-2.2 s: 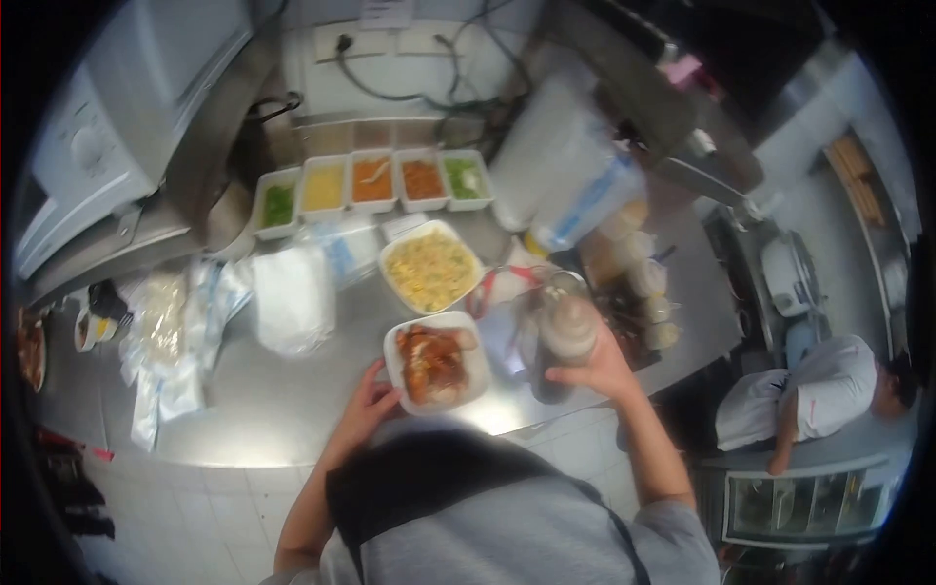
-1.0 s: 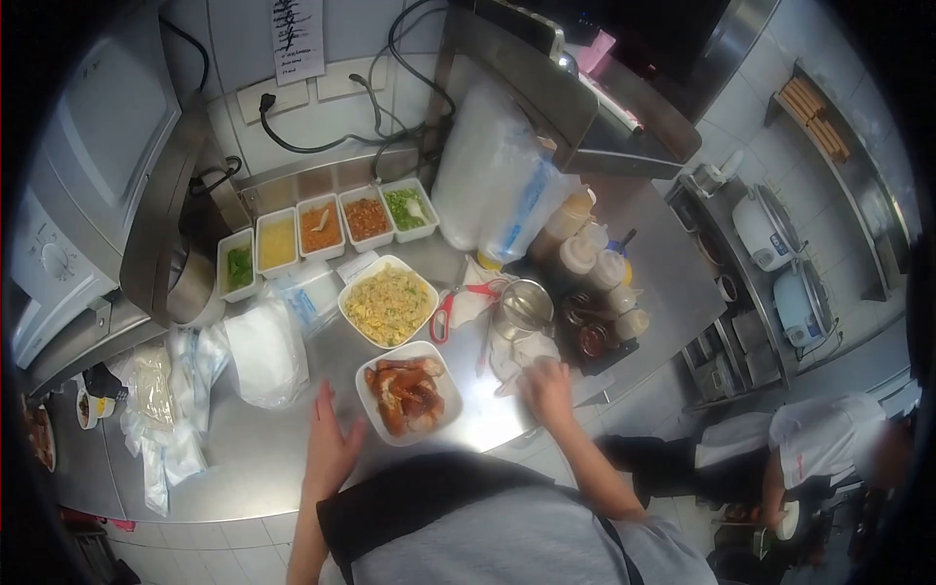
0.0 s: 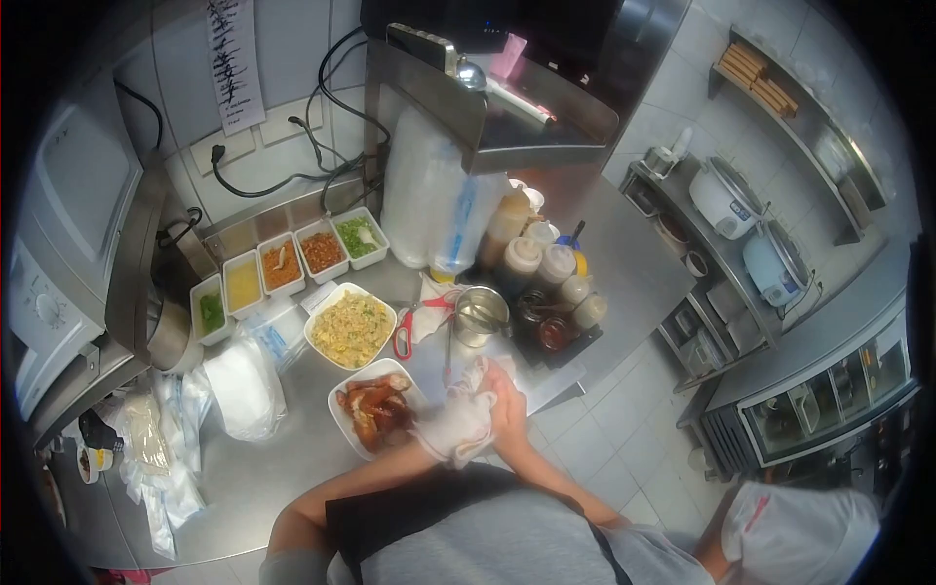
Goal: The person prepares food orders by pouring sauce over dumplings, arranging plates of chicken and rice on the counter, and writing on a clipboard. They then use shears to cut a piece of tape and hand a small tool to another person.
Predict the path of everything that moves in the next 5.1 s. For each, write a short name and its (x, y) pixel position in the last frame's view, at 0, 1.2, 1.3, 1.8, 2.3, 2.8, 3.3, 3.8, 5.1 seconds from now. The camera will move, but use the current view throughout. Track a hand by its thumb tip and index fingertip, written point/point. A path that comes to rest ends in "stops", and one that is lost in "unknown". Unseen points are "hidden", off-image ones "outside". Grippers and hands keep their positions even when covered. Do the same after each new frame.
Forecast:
small squeeze bottle of brown sauce: hidden (582, 286) (597, 274) (454, 369) (439, 387) (461, 350) (460, 366) (579, 265) (571, 294)
white square bowl of roast chicken: (377, 408) (377, 408) (377, 408) (372, 412) (375, 411) (373, 412) (376, 412) (381, 411) (659, 330)
white cleaning cloth: (462, 414) (502, 393) stops
left hand: (491, 411)/(492, 392) (325, 437)/(325, 426) (330, 433)/(329, 421) (346, 440)/(337, 423) (351, 437)/(346, 430) (326, 557)/(305, 554) (354, 456)/(340, 432) (366, 459)/(354, 417) (360, 380)/(351, 376)
right hand: (494, 380)/(480, 363) (571, 282)/(590, 259) (598, 260)/(622, 235) (450, 395)/(436, 356) (437, 401)/(416, 370) (419, 369)/(406, 355) (460, 382)/(442, 352) (577, 272)/(588, 244) (692, 332)/(676, 327)

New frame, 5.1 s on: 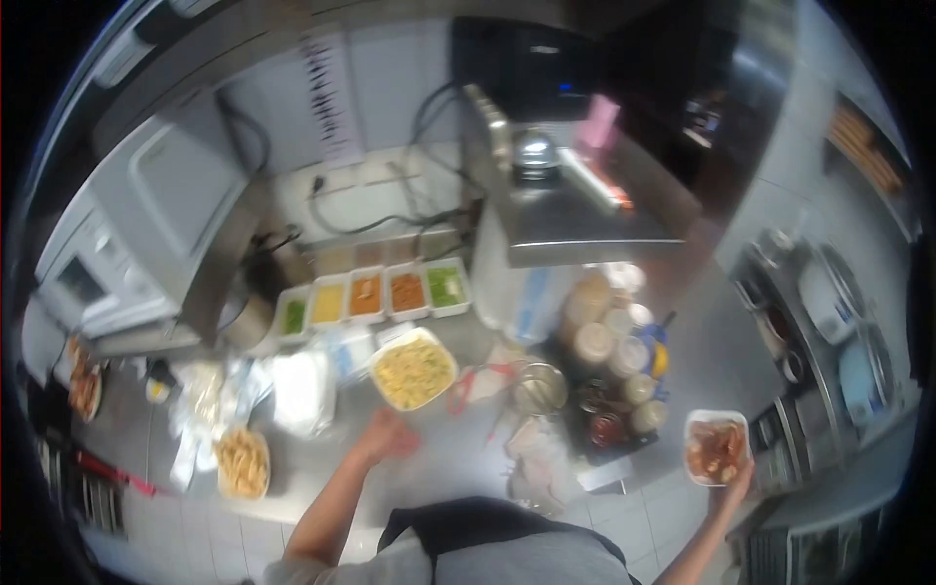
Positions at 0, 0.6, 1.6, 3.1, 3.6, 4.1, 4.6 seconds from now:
white square bowl of roast chicken: (717, 449) (698, 372) (697, 357) stops
white square bowl of fried rice: (414, 370) (411, 387) (428, 441) (427, 439) (434, 440) (485, 482) (687, 512)
white bowl of fried crackers: (243, 462) (243, 462) (243, 462) (243, 462) (249, 467) (332, 472) (607, 497)
left hand: (404, 419)/(400, 412) (408, 421)/(402, 402) (397, 454)/(406, 445) (203, 479)/(204, 475) (230, 486)/(234, 485) (283, 488)/(295, 483) (544, 507)/(548, 498)
right hand: (750, 458)/(738, 447) (727, 392)/(728, 390) (533, 422)/(531, 401) (489, 442)/(495, 437) (461, 467)/(460, 440) (517, 513)/(515, 491) (704, 538)/(703, 519)

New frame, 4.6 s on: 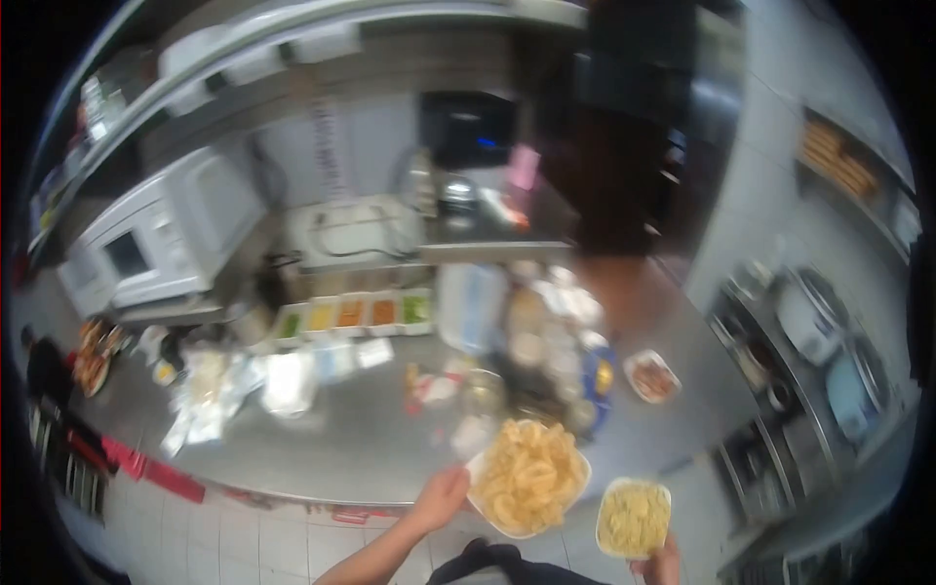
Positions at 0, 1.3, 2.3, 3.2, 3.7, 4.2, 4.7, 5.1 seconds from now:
white square bowl of roast chicken: (652, 377) (652, 377) (682, 344) stops
white square bowl of fried rice: (635, 518) (667, 323) (667, 323) (673, 303) stops
white bowl of fried crackers: (528, 477) (641, 333) (644, 308) stops
left hand: (463, 474)/(472, 472) (633, 331)/(632, 337) (665, 330)/(661, 323) (672, 353)/(675, 372) (576, 514)/(567, 501) (364, 542)/(355, 538) (316, 514)/(326, 504) (314, 553)/(320, 549)
right hand: (647, 539)/(646, 520) (661, 348)/(654, 348) (686, 329)/(681, 326) (687, 301)/(683, 302) (606, 460)/(593, 462) (391, 509)/(355, 478) (379, 506)/(347, 477) (380, 505)/(348, 474)

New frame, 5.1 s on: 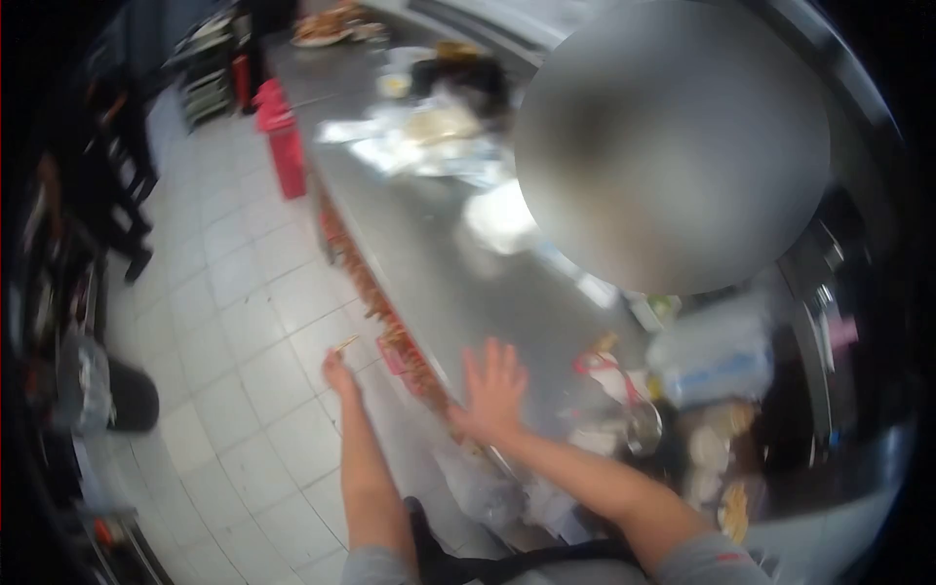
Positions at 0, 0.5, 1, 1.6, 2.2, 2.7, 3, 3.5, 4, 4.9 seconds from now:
wooden clothespin: (345, 344) hidden hidden (752, 507) stops
small white sauce cup: (721, 458) (721, 458) (721, 458) (721, 458) (721, 458) (725, 461) (714, 509) (695, 544) stops
left hand: (329, 348)/(338, 349) (569, 545)/(567, 508) (763, 568)/(756, 557) (756, 559)/(755, 552) (746, 563)/(753, 555) (735, 573)/(740, 566) (736, 581)/(742, 574) (726, 580)/(736, 574) (714, 503)/(719, 499) (721, 498)/(738, 469)
right hand: (457, 405)/(474, 349) (664, 580)/(676, 556) (765, 515)/(764, 514) (761, 501)/(760, 497) (756, 486)/(756, 474) (725, 472)/(723, 472) (717, 517)/(717, 515) (711, 557)/(717, 551) outside (705, 532)/(727, 510)

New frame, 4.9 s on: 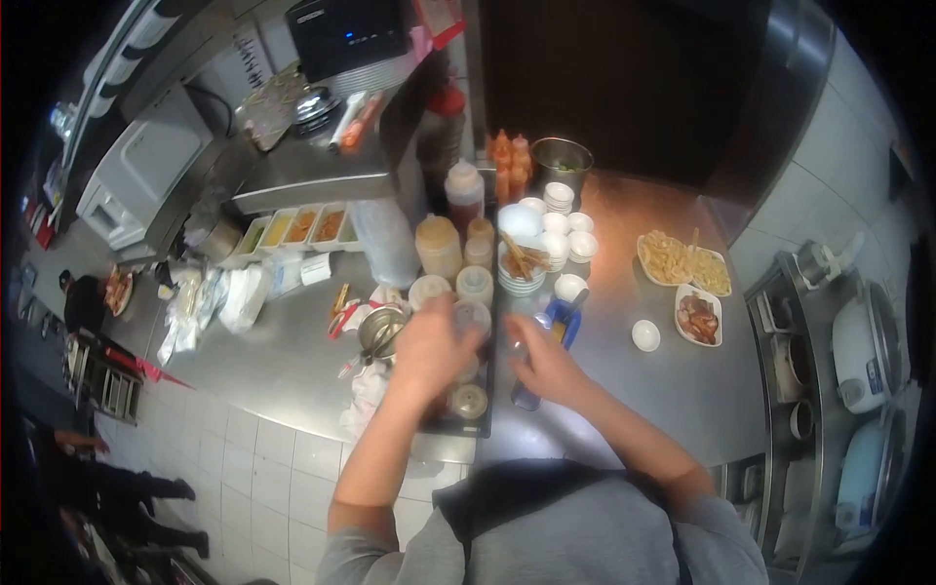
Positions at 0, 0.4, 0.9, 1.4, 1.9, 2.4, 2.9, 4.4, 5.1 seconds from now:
large squeeze bottle of dark sauce: (472, 320) (532, 321) (630, 320) (649, 389) (647, 385) (644, 388) (642, 390) (464, 327) (464, 327)
white marker pen: (347, 118) (347, 118) hidden hidden hidden hidden hidden (347, 123) (376, 193)
left hand: (463, 329)/(443, 291) (479, 335)/(471, 297) (658, 359)/(630, 280) (668, 394)/(654, 380) (669, 382)/(657, 379) (667, 380)/(658, 378) (667, 380)/(658, 378) (325, 151)/(305, 135) (460, 233)/(490, 149)
right hand: (516, 364)/(511, 324) (471, 356)/(479, 312) (610, 348)/(609, 301) (655, 372)/(641, 378) (655, 365)/(636, 377) (656, 363)/(637, 377) (654, 365)/(637, 379) (520, 260)/(515, 225) (395, 196)/(366, 136)

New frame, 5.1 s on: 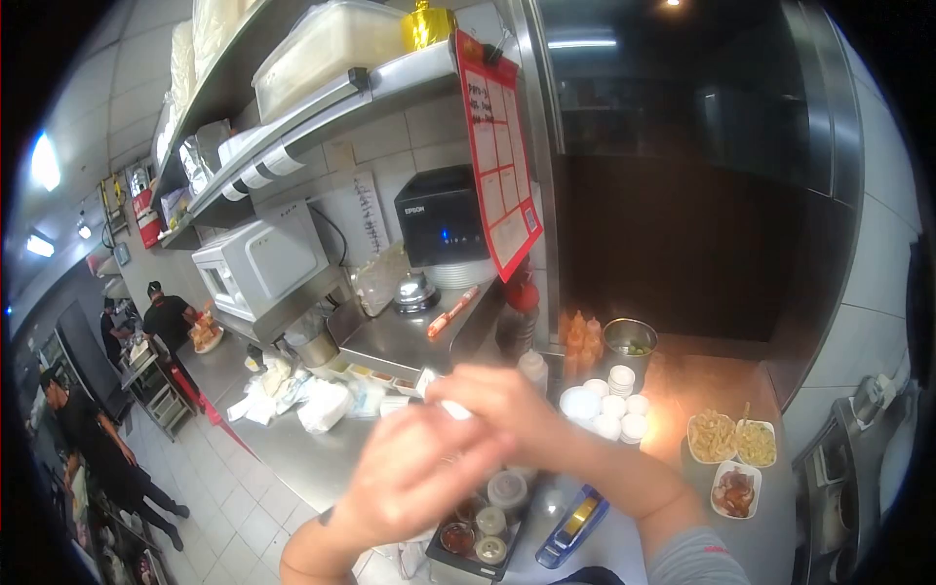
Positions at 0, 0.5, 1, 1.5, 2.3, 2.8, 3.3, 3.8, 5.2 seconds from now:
white marker pen: (443, 398) (627, 418) (551, 132) (527, 135) (532, 134) (538, 135) stops
left hand: (470, 458)/(485, 427) (515, 460)/(497, 452) (496, 198)/(480, 193) (488, 200)/(474, 195) unknown
right hand: (447, 419)/(434, 382) (617, 411)/(602, 427) (552, 116)/(538, 122) (510, 113)/(507, 130) (517, 113)/(515, 131) (523, 113)/(521, 131) (529, 111)/(526, 130) (527, 110)/(526, 130) (536, 109)/(536, 129)

